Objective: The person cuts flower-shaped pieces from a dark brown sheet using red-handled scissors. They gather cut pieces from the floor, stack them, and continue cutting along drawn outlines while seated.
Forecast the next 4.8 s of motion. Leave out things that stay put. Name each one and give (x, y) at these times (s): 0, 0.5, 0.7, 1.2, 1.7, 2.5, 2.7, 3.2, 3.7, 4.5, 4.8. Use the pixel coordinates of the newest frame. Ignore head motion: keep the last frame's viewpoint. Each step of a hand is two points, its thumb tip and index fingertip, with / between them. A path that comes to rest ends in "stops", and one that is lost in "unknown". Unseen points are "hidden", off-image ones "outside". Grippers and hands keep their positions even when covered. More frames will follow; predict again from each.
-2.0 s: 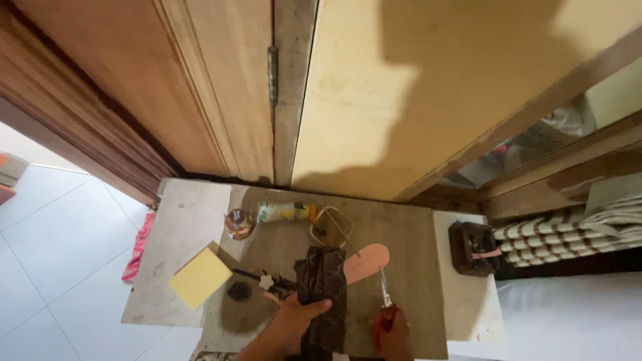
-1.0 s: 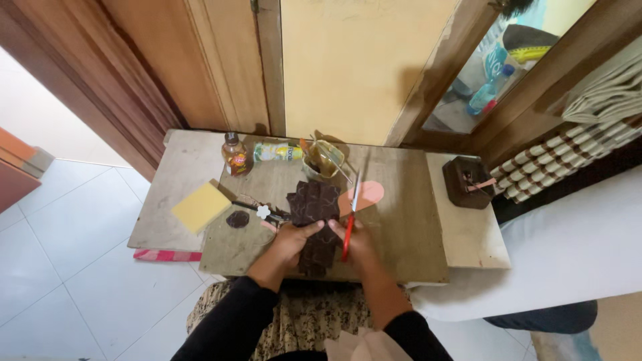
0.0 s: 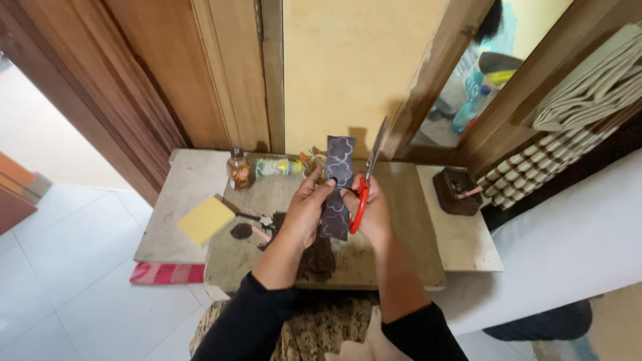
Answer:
red-handled scissors: (366, 180) (389, 165) (394, 150) (387, 177) (370, 199) (345, 224) (346, 221) (346, 216) (340, 215) stops
brown strip with flower outlines: (338, 187) (338, 145) (336, 132) (303, 142) (283, 140) (275, 147) (275, 148) (273, 148) (275, 127) (326, 156) (283, 124)
left hand: (333, 184)/(338, 169) (333, 156)/(348, 154) (338, 163)/(352, 157) (317, 174)/(327, 167) (316, 168)/(318, 160) (318, 177)/(320, 169) (320, 178)/(321, 169) (319, 175)/(318, 165) (308, 167)/(310, 162) (311, 169)/(312, 158) (294, 163)/(305, 160)
right hand: (334, 180)/(349, 176) (352, 169)/(369, 171) (356, 159)/(374, 162) (346, 184)/(362, 185) (338, 210)/(344, 209) (332, 233)/(326, 239) (336, 229)/(330, 240) (342, 224)/(331, 241) (331, 226)/(329, 241) (330, 229)/(330, 239) (329, 225)/(332, 246)

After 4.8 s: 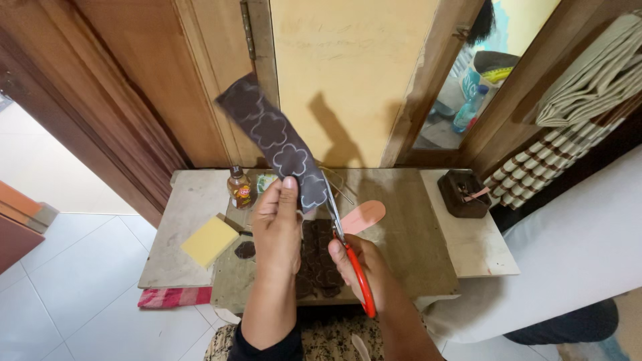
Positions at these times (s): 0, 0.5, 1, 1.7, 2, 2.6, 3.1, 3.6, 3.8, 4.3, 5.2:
brown strip with flower outlines: (278, 142) (293, 149) (293, 156) (280, 159) (285, 157) (287, 147) (287, 150) (301, 146) (305, 144) (320, 155) (321, 160)
left hand: (291, 182)/(303, 177) (319, 200)/(311, 172) (317, 200)/(310, 179) (322, 196)/(309, 178) (319, 193)/(308, 169) (312, 194)/(307, 171) (309, 197)/(301, 169) (311, 201)/(303, 169) (307, 201)/(293, 165) (308, 195)/(300, 171) (312, 201)/(304, 177)

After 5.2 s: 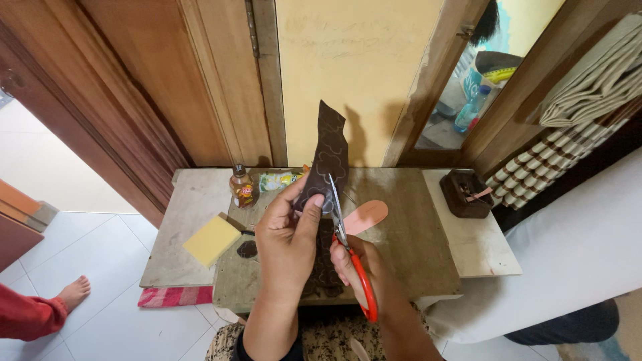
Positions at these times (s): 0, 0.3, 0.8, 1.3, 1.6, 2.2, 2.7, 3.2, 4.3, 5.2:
brown strip with flower outlines: (329, 158) (326, 153) (333, 158) (336, 164) (353, 163) (345, 176) (357, 190) (347, 196) (372, 216) (361, 216)
left hand: (319, 200)/(311, 176) (319, 200)/(311, 179) (319, 203)/(314, 181) (317, 200)/(308, 179) (321, 201)/(328, 201) (313, 202)/(321, 199) (316, 205)/(323, 207) (310, 203)/(319, 206) (314, 206)/(316, 209) (310, 206)/(318, 216)
right hand: (337, 246)/(333, 259) (338, 245)/(336, 266) (338, 246)/(333, 263) (334, 246)/(332, 259) (337, 246)/(333, 257) (334, 251)/(337, 265) (336, 250)/(332, 265) (334, 257)/(332, 273) (333, 251)/(333, 271) (331, 255)/(328, 271)

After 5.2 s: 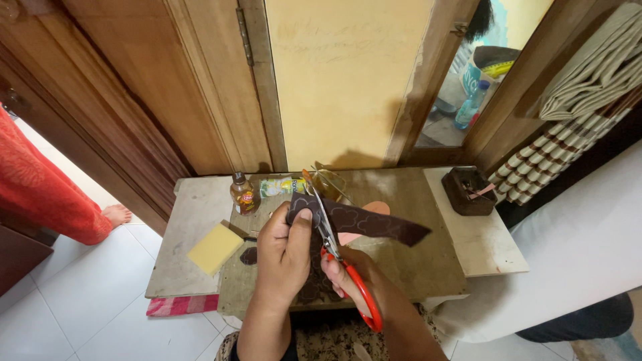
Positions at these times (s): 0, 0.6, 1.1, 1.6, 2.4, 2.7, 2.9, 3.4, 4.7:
brown strip with flower outlines: (357, 221) (356, 218) (362, 211) (366, 215) (370, 207) (363, 203) (364, 209) (359, 202) (358, 208)
left hand: (305, 212)/(314, 222) (304, 215)/(317, 221) (309, 214)/(322, 217) (311, 214)/(325, 218) (324, 220)/(323, 219) (315, 215)/(320, 220) (312, 215)/(315, 220) (310, 211)/(310, 214) (316, 217)/(312, 196)
right hand: (328, 261)/(326, 276) (325, 262)/(326, 278) (328, 257)/(328, 279) (333, 255)/(329, 277) (337, 249)/(330, 273) (335, 250)/(328, 274) (332, 251)/(328, 274) (332, 252)/(329, 271) (331, 245)/(326, 271)

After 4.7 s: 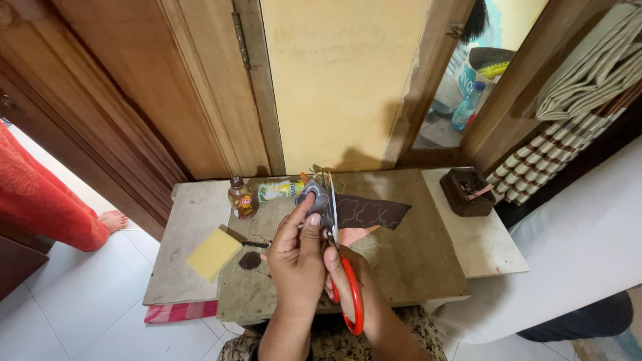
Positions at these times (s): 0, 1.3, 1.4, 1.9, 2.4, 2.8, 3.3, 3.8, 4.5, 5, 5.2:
brown strip with flower outlines: (358, 212) (340, 211) (340, 212) (348, 218) (347, 218) (355, 210) (356, 214) (352, 214) (331, 225) stops
left hand: (316, 221)/(312, 199) (302, 213)/(298, 201) (301, 212)/(298, 199) (312, 214)/(308, 200) (304, 213)/(291, 194) (316, 210)/(316, 205) (306, 210)/(314, 215) (305, 212)/(310, 218) (300, 211)/(303, 220) (300, 213)/(306, 220) (299, 212)/(305, 213)
right hand: (331, 249)/(327, 275) (326, 253)/(323, 273) (326, 252)/(324, 274) (330, 248)/(326, 270) (326, 255)/(328, 278) (327, 252)/(325, 276) (323, 253)/(324, 278) (325, 255)/(324, 275) (318, 248)/(323, 270) (319, 253)/(324, 269) (320, 254)/(326, 270)

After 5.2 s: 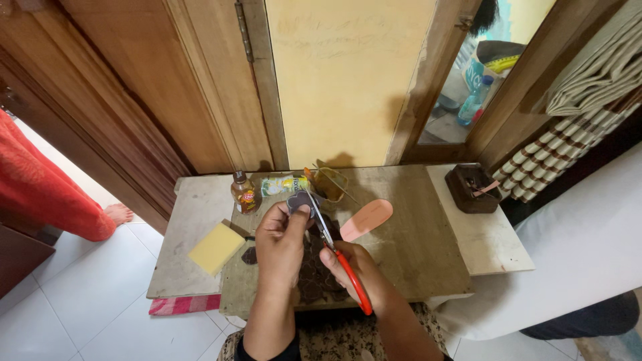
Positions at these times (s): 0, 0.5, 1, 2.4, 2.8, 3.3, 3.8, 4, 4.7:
brown flower-shaped cutout: (300, 204) (305, 211) (317, 210) (305, 206) (305, 206) (302, 210) (296, 206) (295, 205) (298, 210)
left hand: (302, 208)/(308, 210) (307, 214)/(315, 219) (317, 219)/(328, 225) (307, 210)/(313, 210) (310, 212)/(313, 211) (306, 215)/(311, 216) (296, 211)/(302, 211) (296, 211)/(300, 213) (299, 218)/(304, 215)
right hand: (323, 251)/(329, 267) (326, 257)/(327, 268) (336, 256)/(329, 266) (323, 256)/(325, 278) (324, 255)/(323, 277) (325, 258)/(325, 279) stops

